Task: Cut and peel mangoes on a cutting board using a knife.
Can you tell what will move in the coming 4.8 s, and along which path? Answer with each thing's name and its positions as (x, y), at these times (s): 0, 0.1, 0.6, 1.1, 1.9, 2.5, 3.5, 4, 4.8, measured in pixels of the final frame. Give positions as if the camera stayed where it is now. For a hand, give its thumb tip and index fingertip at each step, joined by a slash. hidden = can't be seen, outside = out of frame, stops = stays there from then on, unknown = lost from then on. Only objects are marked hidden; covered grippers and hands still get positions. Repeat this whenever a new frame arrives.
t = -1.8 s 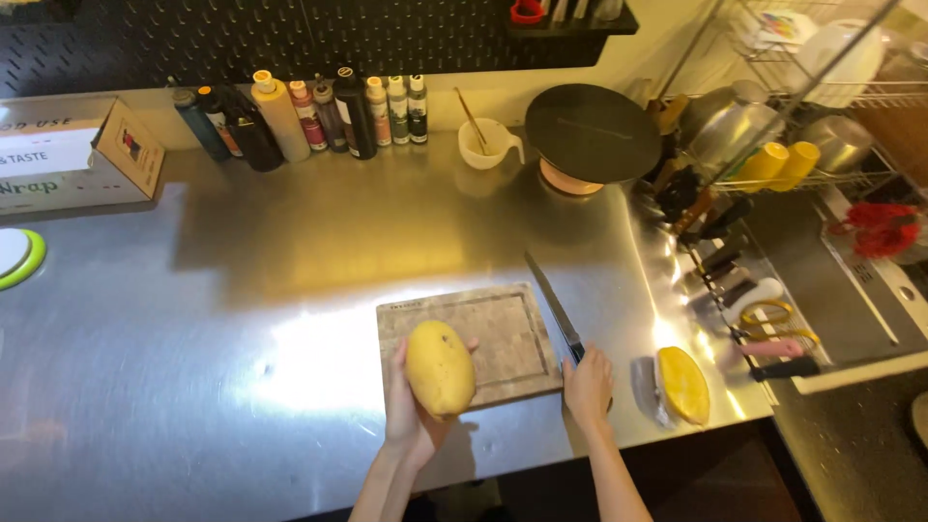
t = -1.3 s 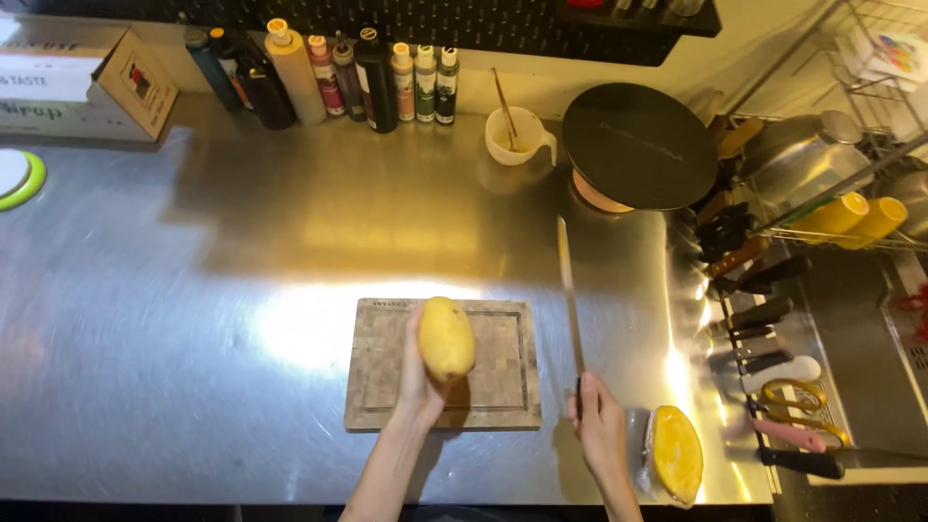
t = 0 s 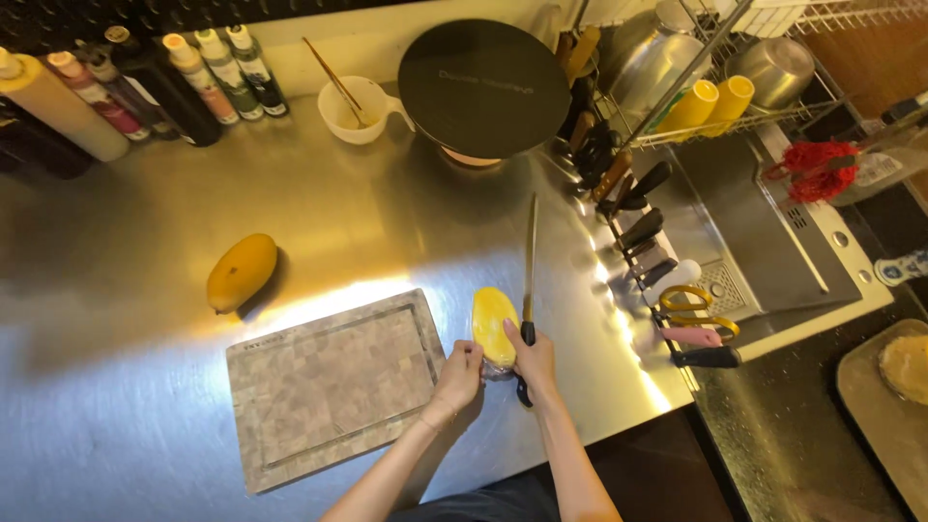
serrated knife with black handle: (529, 297) (524, 292) (524, 286) (520, 285) (552, 350) (510, 368) stops
plastic-wrapped mango half: (494, 328) (491, 322) (489, 317) (486, 315) (422, 448) outside outside outside (589, 432)
stainless steel fridge door: hidden hidden hidden hidden hidden hidden (475, 457) (592, 444) (697, 441)
left hand: (480, 347)/(480, 353) (479, 343)/(475, 346) (474, 335)/(476, 338) (456, 330)/(462, 335) (406, 449)/(453, 418) outside outside outside/(476, 500) (597, 454)/(587, 423)
right hand: (509, 323)/(509, 342) (508, 315)/(508, 338) (504, 309)/(503, 329) (501, 311)/(500, 329) (540, 393)/(555, 384) outside/(301, 493) (412, 518)/(411, 503) outside outside

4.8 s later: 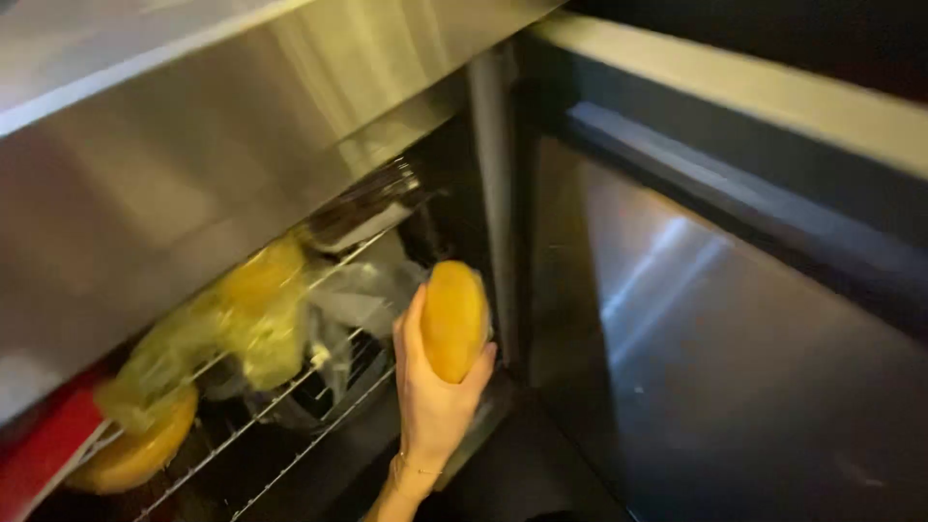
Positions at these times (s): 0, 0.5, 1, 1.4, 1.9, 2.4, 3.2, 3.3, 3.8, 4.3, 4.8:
plastic-wrapped mango half: (454, 320) (393, 243) hidden hidden hidden hidden hidden hidden hidden hidden hidden
yellow plastic bag of mangoes: (232, 326) (232, 326) (232, 326) (216, 349) (279, 397) (404, 427) (509, 351) (532, 336) outside (345, 29) (345, 29)
left hand: (487, 347)/(421, 290) (409, 276)/(355, 218) (369, 287)/(364, 254) (248, 397)/(231, 377) (295, 455)/(222, 478) outside unknown
right hand: (748, 379)/(800, 340) (399, 296)/(410, 242) (356, 220)/(352, 206) (293, 370)/(275, 367) (347, 365)/(313, 359) (464, 484)/(417, 458) unknown

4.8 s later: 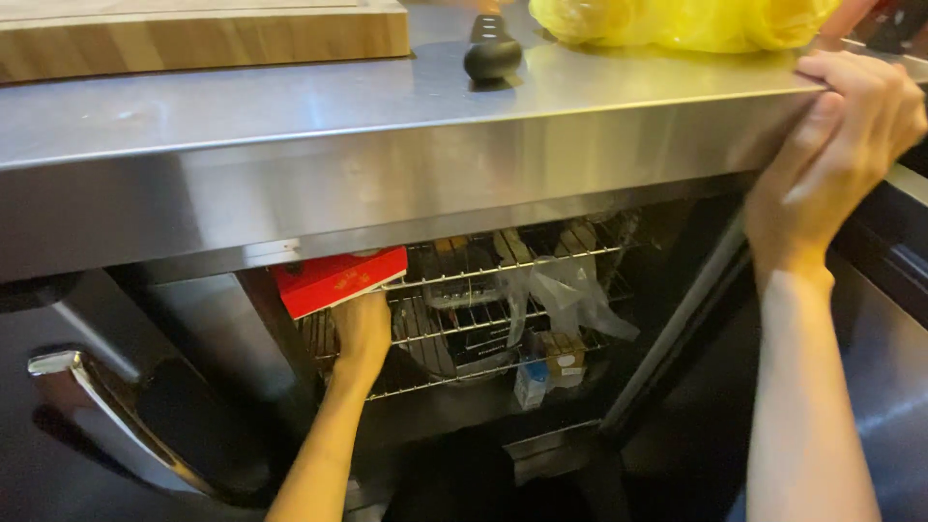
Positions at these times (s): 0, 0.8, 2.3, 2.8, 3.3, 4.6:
serrated knife with black handle: (490, 39) (490, 39) (490, 39) (490, 39) (490, 39) outside
left hand: (379, 294)/(382, 279) (402, 267)/(392, 252) unknown
right hand: (825, 111)/(801, 87) (841, 135)/(818, 109) outside unknown

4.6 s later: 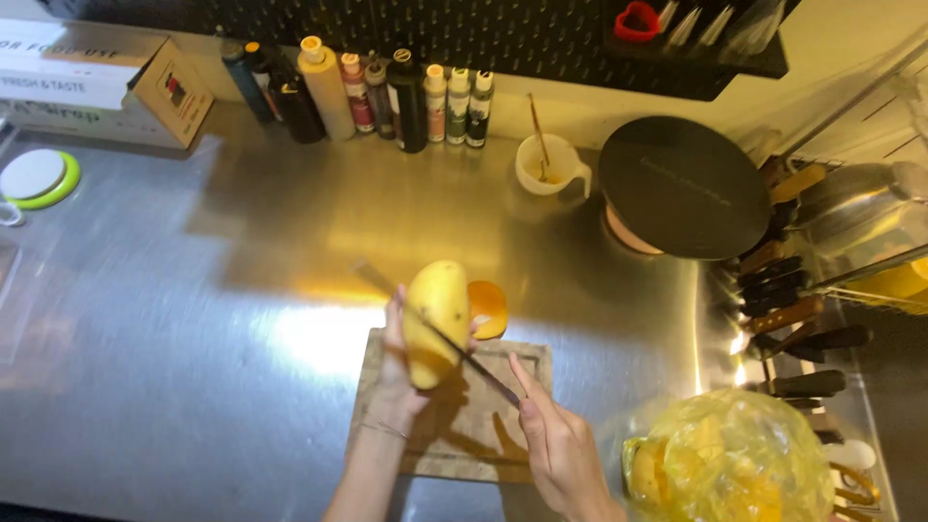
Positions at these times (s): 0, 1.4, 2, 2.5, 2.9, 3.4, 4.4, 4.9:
large yellow mango: (436, 322) (429, 332) (424, 326) (425, 326) (430, 329) (413, 319) (459, 322) (434, 312)
serrated knife with black handle: (471, 362) (417, 389) (458, 377) (474, 372) (464, 362) (470, 360) (494, 347) (493, 347)
left hand: (395, 287)/(458, 295) (369, 318)/(435, 308) (363, 308)/(430, 298) (361, 308)/(425, 298) (366, 313)/(428, 299) (346, 303)/(406, 292) (400, 305)/(452, 295) (374, 296)/(432, 287)
right hand: (524, 405)/(524, 356) (446, 418)/(458, 346) (483, 409)/(488, 338) (498, 405)/(503, 335) (474, 389)/(484, 320) (490, 390)/(500, 324) (486, 370)/(495, 307) (509, 376)/(523, 313)

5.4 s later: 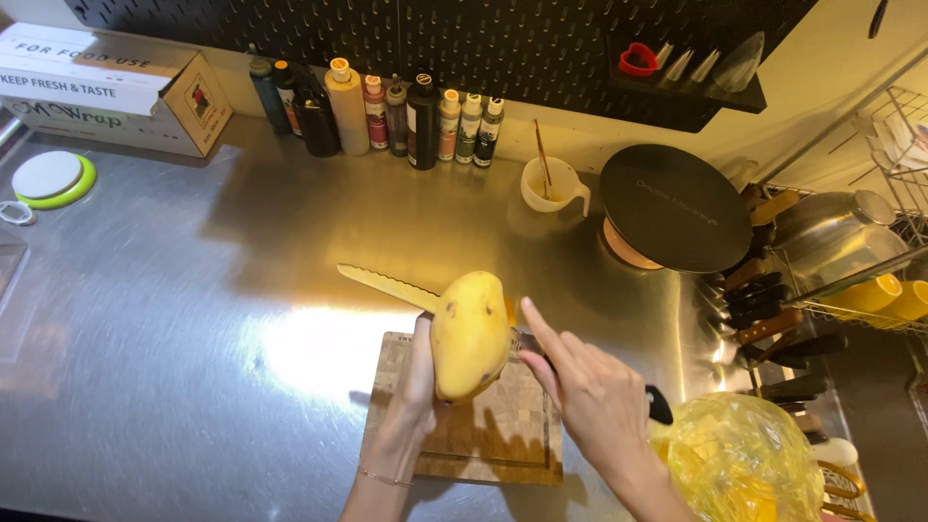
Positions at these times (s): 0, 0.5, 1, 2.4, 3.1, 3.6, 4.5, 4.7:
large yellow mango: (470, 335) (461, 340) (463, 332) (459, 378) (463, 367) (471, 353) (473, 340) (500, 314)
serrated knife with black handle: (516, 339) (510, 347) (520, 337) (519, 361) (530, 344) (537, 326) (529, 300) (531, 292)
left hand: (432, 313)/(480, 313) (418, 321)/(466, 314) (421, 310)/(472, 305) (398, 395)/(490, 399) (434, 399)/(500, 369) (449, 384)/(509, 352) (465, 364)/(507, 336) (518, 350)/(525, 311)
right hand: (528, 359)/(536, 299) (525, 367)/(540, 304) (541, 358)/(559, 297) (561, 387)/(583, 359) (571, 363)/(599, 338) (578, 352)/(607, 335) (568, 333)/(593, 317) (549, 318)/(561, 310)

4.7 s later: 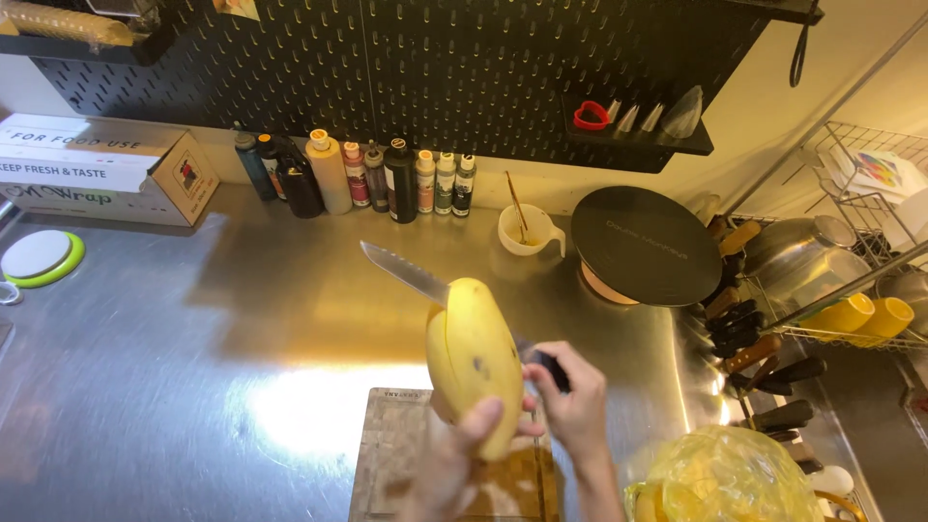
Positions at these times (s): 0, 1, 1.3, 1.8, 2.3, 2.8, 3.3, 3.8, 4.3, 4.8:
large yellow mango: (478, 365) (395, 404) (369, 338) stops
serrated knife with black handle: (510, 341) (476, 409) (486, 421) (516, 443) (504, 443) (485, 446) (507, 434) (470, 436) (416, 437) (428, 433)
cut yellow mango half: (438, 355) (445, 437) (445, 437) (445, 437) (460, 440) (431, 442) (452, 451) (432, 397) (436, 395) (454, 399)
left hand: (497, 400)/(504, 360) (410, 403)/(401, 414) (376, 337)/(361, 345) (389, 368)/(374, 363) (459, 438)/(438, 421) (423, 447)/(398, 442) (443, 465)/(433, 455) (422, 382)/(449, 385) (424, 388)/(455, 389) (436, 397)/(466, 399)
right hand: (529, 366)/(541, 357) (466, 430)/(458, 441) (480, 447)/(475, 451) (509, 470)/(497, 469) (504, 470)/(492, 466) (499, 472)/(494, 474) (513, 466)/(497, 466) (507, 467)/(498, 428) (466, 478)/(470, 433) (484, 483)/(490, 439)

